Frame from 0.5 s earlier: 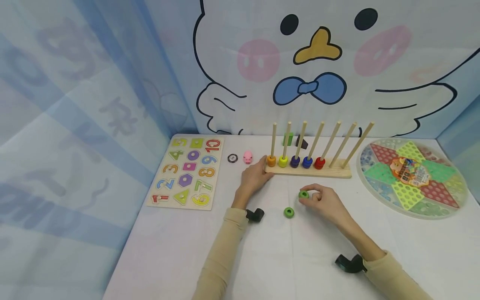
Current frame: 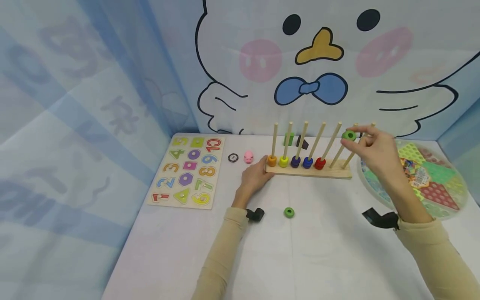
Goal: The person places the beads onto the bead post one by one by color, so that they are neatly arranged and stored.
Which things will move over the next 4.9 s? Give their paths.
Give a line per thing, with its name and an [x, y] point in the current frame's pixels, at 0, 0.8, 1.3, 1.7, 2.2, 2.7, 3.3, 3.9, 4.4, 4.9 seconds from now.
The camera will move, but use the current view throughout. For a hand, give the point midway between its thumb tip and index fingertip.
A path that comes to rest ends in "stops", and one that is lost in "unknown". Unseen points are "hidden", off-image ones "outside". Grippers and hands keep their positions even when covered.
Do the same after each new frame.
green wooden bead: [349, 136] [332, 166] stops
green wooden bead: [289, 212] [289, 212] [289, 212] [289, 212] [290, 212] [306, 186] [356, 119] [335, 163] stops
left hand: [271, 164] [272, 164] [272, 164] [272, 164] [272, 164] [272, 164] [272, 164] [272, 164] [271, 165] [285, 170]
right hand: [343, 137] [354, 124] [325, 166] [295, 200] [287, 212] [304, 185] [351, 123] [354, 126] [323, 179] [325, 179]

